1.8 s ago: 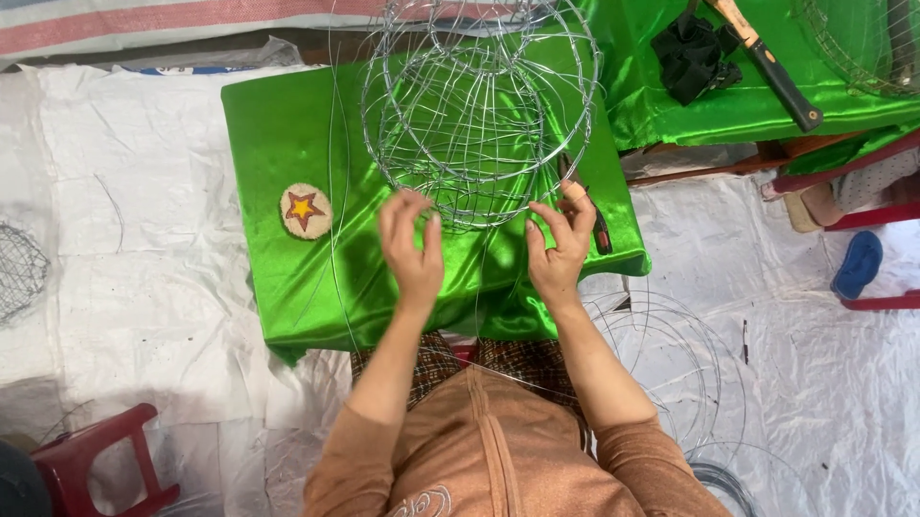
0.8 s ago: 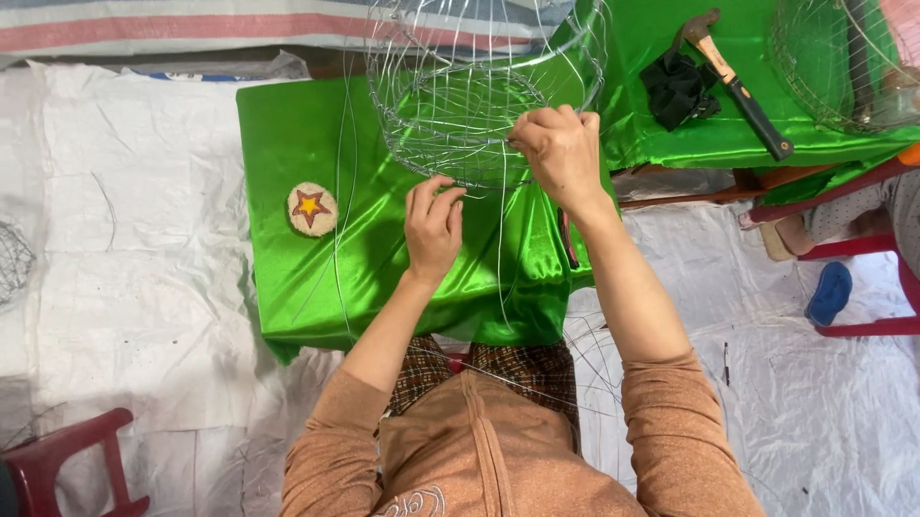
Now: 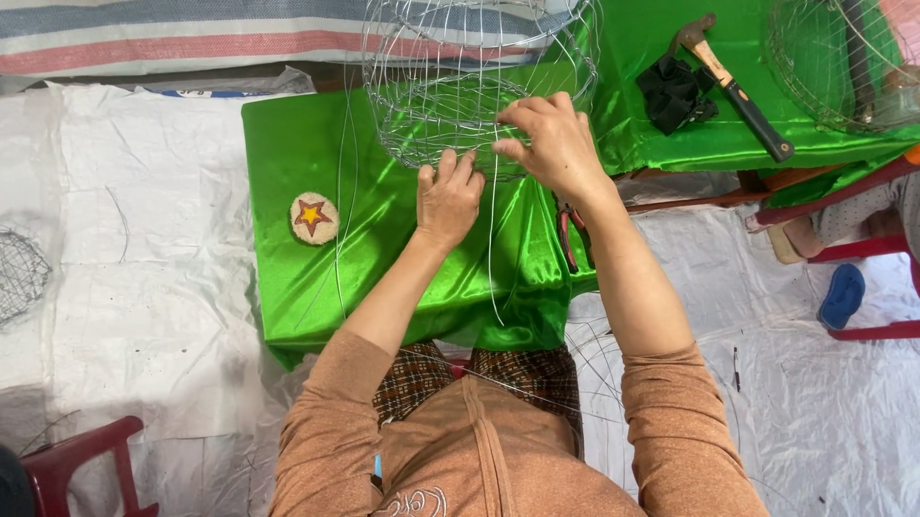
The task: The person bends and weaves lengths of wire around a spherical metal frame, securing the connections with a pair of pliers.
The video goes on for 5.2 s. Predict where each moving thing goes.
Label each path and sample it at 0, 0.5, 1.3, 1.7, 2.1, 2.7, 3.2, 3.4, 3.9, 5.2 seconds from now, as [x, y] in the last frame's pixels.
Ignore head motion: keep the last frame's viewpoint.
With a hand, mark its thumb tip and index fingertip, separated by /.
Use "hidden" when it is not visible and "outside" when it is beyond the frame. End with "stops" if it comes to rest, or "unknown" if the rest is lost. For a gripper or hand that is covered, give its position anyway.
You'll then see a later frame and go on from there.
round silver wire cage frame: [479, 65] [487, 56] [486, 57] [487, 58] [487, 57] [492, 52] [488, 56] [495, 59] [498, 66] [499, 81]
short length of silver binding wire: [493, 223] [500, 202] [492, 185] [495, 184] [508, 171] [499, 159] [499, 161] [502, 162] [511, 170] [534, 162]
left hand: [467, 181]/[474, 184] [484, 159]/[479, 171] [492, 140]/[485, 140] [489, 136]/[484, 143] [498, 127]/[491, 127] [502, 135]/[505, 113] [494, 149]/[489, 145] [503, 148]/[507, 125] [507, 155]/[508, 143] [520, 150]/[548, 124]
right hand: [493, 149]/[499, 115] [494, 176]/[513, 101] [484, 161]/[505, 131] [485, 163]/[511, 135] [505, 148]/[522, 148] [495, 161]/[489, 155] [490, 171]/[482, 166] [495, 177]/[486, 166] [504, 182]/[494, 176] [505, 189]/[507, 188]

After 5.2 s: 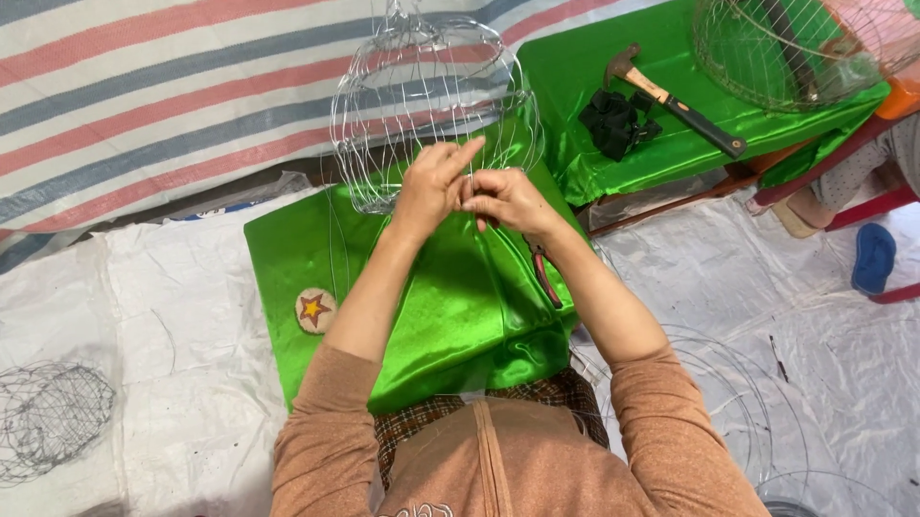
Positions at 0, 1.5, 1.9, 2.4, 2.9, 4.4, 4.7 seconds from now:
round silver wire cage frame: [436, 115] [443, 119] [424, 123] [426, 124] [435, 127] [437, 133] [434, 136]
short length of silver binding wire: [469, 175] [477, 164] [475, 180] [477, 175] [465, 184] [451, 190] [450, 184]
left hand: [468, 168]/[484, 140] [477, 178]/[478, 174] [484, 208]/[468, 187] [466, 208]/[465, 201] [476, 236]/[462, 211] [471, 237]/[466, 224] [467, 237]/[465, 216]
right hand: [458, 205]/[460, 203] [476, 180]/[483, 187] [470, 188]/[479, 191] [481, 178]/[480, 180] [447, 200]/[460, 205] [439, 204]/[443, 205] [446, 195]/[444, 197]

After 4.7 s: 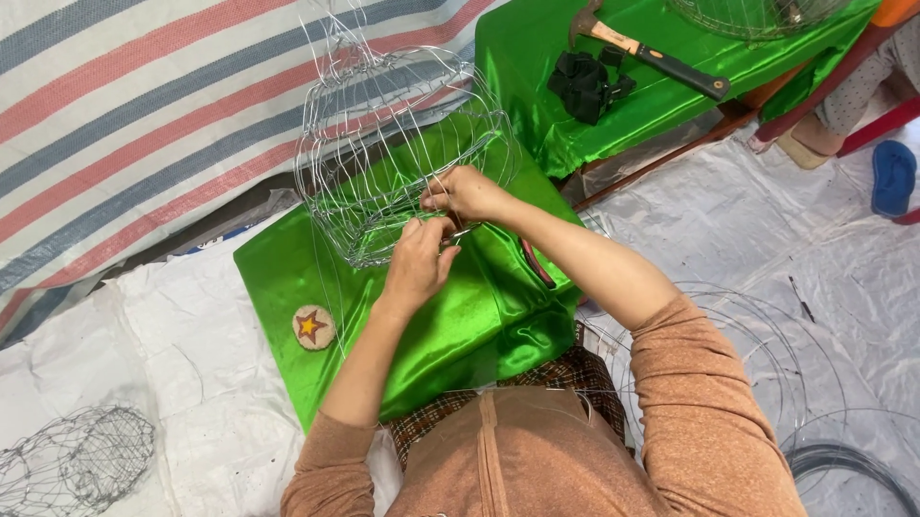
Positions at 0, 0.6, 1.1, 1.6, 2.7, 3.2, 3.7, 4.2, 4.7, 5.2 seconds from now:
round silver wire cage frame: [404, 152] [404, 149] [404, 151] [403, 151] [387, 161] [381, 164] [384, 172] stops
short length of silver binding wire: [430, 198] [425, 197] [428, 206] [444, 220] [451, 220] [448, 217] [452, 221] [440, 213] [431, 214] [428, 218]
left hand: [457, 249]/[450, 228] [439, 244]/[442, 221] [444, 251]/[446, 225] [435, 246]/[436, 215] [434, 248]/[440, 217] [439, 254]/[435, 213] [452, 284]/[441, 238] [462, 287]/[440, 242] [452, 257]/[446, 256] [459, 252]/[452, 265]
right hand: [427, 210]/[426, 212] [423, 192]/[417, 188] [420, 217]/[429, 227] [457, 234]/[454, 229] [466, 247]/[468, 248] [465, 243]/[468, 245] [472, 219]/[467, 223] [424, 219]/[436, 224] [412, 186]/[410, 198] [403, 192]/[402, 200]

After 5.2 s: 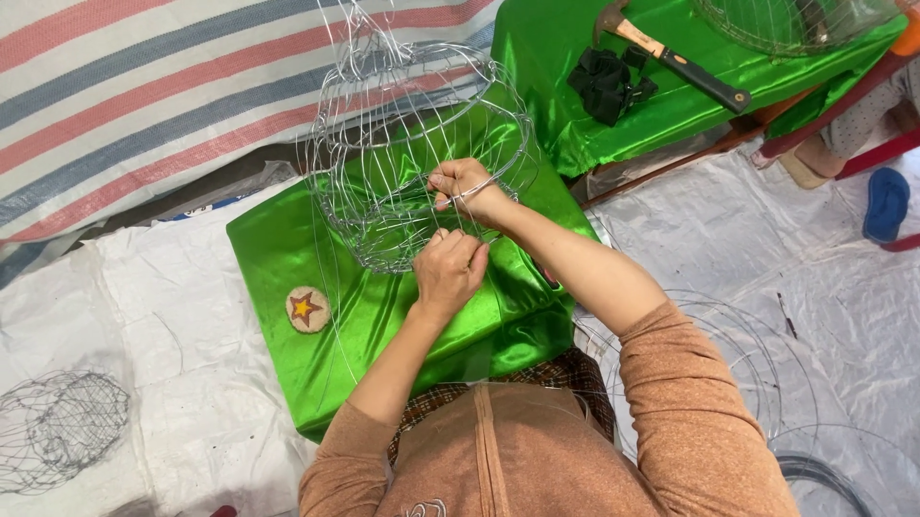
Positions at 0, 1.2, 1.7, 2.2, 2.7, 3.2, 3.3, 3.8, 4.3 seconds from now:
round silver wire cage frame: [421, 152] [435, 173] [437, 169] [450, 169] [447, 174] [428, 159] stops
short length of silver binding wire: [448, 205] [518, 261] [516, 273] [495, 298] [491, 286] [465, 294] [463, 295] [473, 260] [471, 249]
left hand: [485, 245]/[475, 257] [501, 272]/[494, 279] [501, 270]/[499, 252] [495, 271]/[496, 266] [493, 290]/[493, 267] [476, 258]/[466, 254] [474, 259]/[464, 254] [473, 258]/[464, 256] [467, 261]/[458, 251]
right hand: [425, 176]/[424, 185] [562, 231]/[551, 234] [561, 259]/[545, 265] [483, 340]/[482, 347] [460, 327]/[464, 322] [470, 297]/[474, 274] [460, 294]/[460, 273] [469, 269]/[474, 269] [464, 277]/[489, 243]

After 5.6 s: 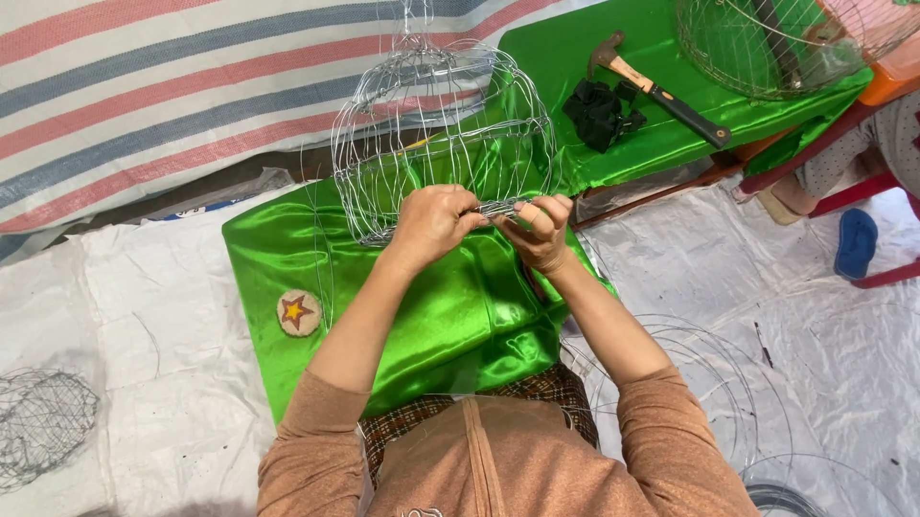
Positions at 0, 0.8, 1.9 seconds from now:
round silver wire cage frame: [443, 141] [434, 138] [440, 167]
left hand: [486, 216]/[475, 217] [491, 228]/[473, 227] [455, 315]/[454, 302]
right hand: [505, 212]/[508, 219] [482, 236]/[473, 230] [482, 270]/[488, 247]

